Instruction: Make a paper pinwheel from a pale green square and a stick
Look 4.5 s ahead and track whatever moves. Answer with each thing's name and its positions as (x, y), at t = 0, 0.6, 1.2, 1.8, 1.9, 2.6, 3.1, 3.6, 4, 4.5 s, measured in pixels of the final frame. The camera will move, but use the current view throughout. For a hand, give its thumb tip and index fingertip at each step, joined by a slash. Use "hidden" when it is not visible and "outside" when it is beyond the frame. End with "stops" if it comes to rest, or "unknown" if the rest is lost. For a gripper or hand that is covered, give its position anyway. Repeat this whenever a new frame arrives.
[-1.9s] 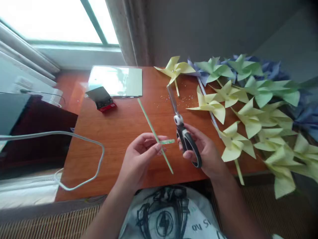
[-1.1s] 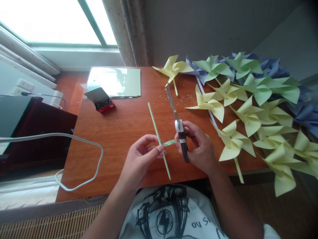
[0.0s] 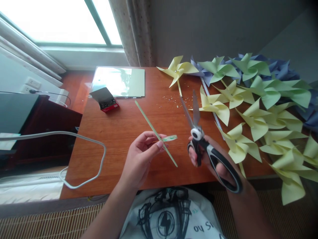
pale green paper stick: (156, 133) (151, 131) (153, 132) (157, 131) (158, 132) (155, 132) (162, 139) (167, 149) (164, 144) (155, 134)
black and white scissors: (199, 137) (188, 173) (188, 171) (188, 171) (187, 171) (181, 172) (200, 134) (191, 132) (188, 129) (192, 165)
small roll of tape: (170, 138) (164, 136) (167, 140) (160, 138) (160, 137) (158, 139) (173, 138) (177, 146) (174, 144) (163, 135)
left hand: (165, 142)/(161, 139) (160, 139)/(155, 136) (164, 141)/(157, 138) (163, 144)/(156, 136) (164, 145)/(157, 138) (158, 141)/(155, 136) (168, 142)/(162, 138) (173, 153)/(167, 148) (171, 150)/(164, 144) (160, 144)/(154, 137)
right hand: (220, 167)/(192, 140) (215, 197)/(184, 176) (209, 193)/(181, 175) (213, 190)/(183, 179) (211, 186)/(185, 179) (205, 188)/(179, 186) (185, 158)/(196, 138) (177, 148)/(189, 130) (175, 147)/(185, 130) (218, 186)/(186, 172)

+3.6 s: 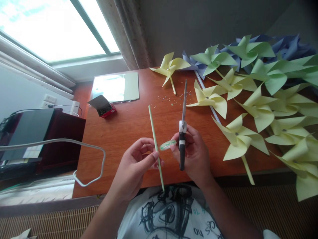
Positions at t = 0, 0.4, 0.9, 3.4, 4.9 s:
pale green paper stick: (157, 148) (153, 144) (144, 135) (141, 137) (164, 129)
black and white scissors: (182, 129) (179, 127) (183, 162) (167, 169) (191, 145)
small roll of tape: (168, 145) (165, 143) (152, 135) (148, 139) (151, 138)
left hand: (162, 152)/(157, 148) (160, 149)/(154, 144) (149, 144)/(145, 138) (148, 146)/(140, 139) (141, 138)/(155, 132)
right hand: (170, 147)/(180, 127) (167, 145)/(176, 128) (206, 183)/(179, 170) (187, 191)/(167, 189) (212, 158)/(198, 138)

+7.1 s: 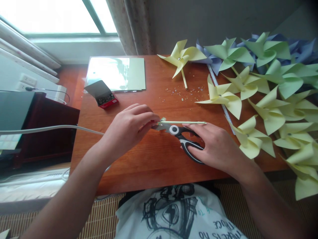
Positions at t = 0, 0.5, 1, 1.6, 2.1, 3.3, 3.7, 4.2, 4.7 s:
pale green paper stick: (168, 122) (168, 123) (167, 121) (145, 84) (138, 107) (140, 104) (149, 108) (158, 110) (161, 110)
black and white scissors: (177, 131) (178, 131) (178, 131) (183, 127) (184, 128) (183, 128) (183, 128) (183, 128) (188, 125)
left hand: (157, 122)/(160, 124) (158, 123)/(161, 125) (155, 120)/(159, 122) (142, 116)/(141, 110) (147, 122)/(144, 120) (140, 117)/(144, 123) (147, 122)/(150, 125) (158, 127)/(156, 128) (161, 131)/(162, 127)
right hand: (188, 142)/(182, 126) (190, 140)/(184, 125) (192, 141)/(185, 127) (191, 141)/(188, 123) (186, 144)/(186, 129) (186, 144)/(185, 128) (185, 144)/(185, 129) (185, 145)/(183, 129) (193, 147)/(183, 135)

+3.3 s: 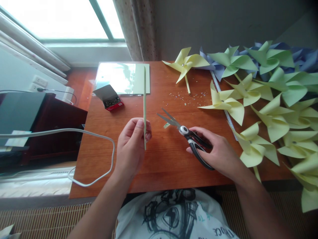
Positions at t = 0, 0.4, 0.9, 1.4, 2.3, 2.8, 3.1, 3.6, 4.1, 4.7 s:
pale green paper stick: (145, 108) (153, 112) (162, 114) (165, 114) (154, 113) (156, 115) (159, 116) (176, 123) (182, 130) (177, 122)
black and white scissors: (186, 133) (186, 133) (186, 132) (193, 130) (173, 125) (174, 128) stops
small roll of tape: (167, 124) (167, 124) (167, 123) (168, 124) (160, 124) (162, 126) (164, 126) (173, 132) (178, 134) (178, 132)
left hand: (145, 121)/(149, 126) (152, 125)/(154, 128) (161, 131)/(160, 131) (165, 134)/(165, 131) (157, 133)/(157, 130) (160, 134)/(159, 132) (163, 136)/(162, 134) (172, 145)/(173, 144) (175, 148)/(176, 147) (177, 143)/(179, 140)
right hand: (188, 148)/(188, 133) (188, 148)/(188, 133) (187, 149)/(186, 133) (196, 151)/(185, 139) (176, 140)/(178, 124) (181, 141)/(179, 127) (182, 142)/(179, 127) (184, 133)/(177, 129) (183, 131)/(181, 136) (184, 132)/(183, 136)

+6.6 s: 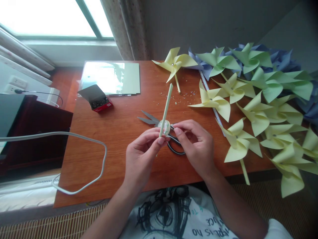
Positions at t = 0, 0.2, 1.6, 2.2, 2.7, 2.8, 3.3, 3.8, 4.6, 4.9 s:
pale green paper stick: (164, 119) (162, 119) (160, 116) (124, 99) (122, 100) (123, 99) (170, 120) (180, 128) (176, 131) (176, 132)
small roll of tape: (164, 128) (162, 126) (162, 132) (126, 107) (123, 104) stops
left hand: (165, 140)/(167, 137) (163, 138)/(163, 135) (157, 138)/(156, 134) (126, 108)/(123, 107) (122, 108)/(120, 107) (123, 109)/(121, 107) (170, 135)/(170, 133) (172, 141)/(175, 140) (173, 141)/(173, 146) (173, 144)/(171, 148)
right hand: (177, 130)/(173, 130) (173, 131)/(169, 130) (168, 128)/(165, 129) (178, 144)/(173, 132) (181, 147)/(177, 134) (181, 147)/(177, 134) (186, 143)/(183, 134) (184, 129)/(180, 127) (178, 129)/(176, 130) (177, 131)/(175, 131)

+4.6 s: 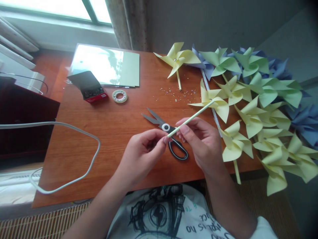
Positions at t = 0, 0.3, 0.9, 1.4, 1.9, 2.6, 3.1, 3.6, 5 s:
pale green paper stick: (178, 129) (177, 129) (177, 130) (177, 130) (173, 129) (170, 132) (171, 134) (175, 135) (175, 134)
left hand: (173, 139)/(172, 144) (173, 142)/(170, 146) (174, 141)/(170, 147) (170, 139)/(170, 149) (168, 138)/(165, 146) (171, 139)/(167, 148) (172, 140)/(171, 150) (172, 144)/(175, 145) (169, 145)/(169, 147)
right hand: (180, 127)/(178, 127) (179, 128)/(177, 128) (179, 129)/(177, 128) (178, 129)/(177, 128) (180, 142)/(179, 132) (176, 146)/(179, 134) (180, 133)/(175, 130) (180, 130)/(179, 132) (181, 144)/(181, 136)

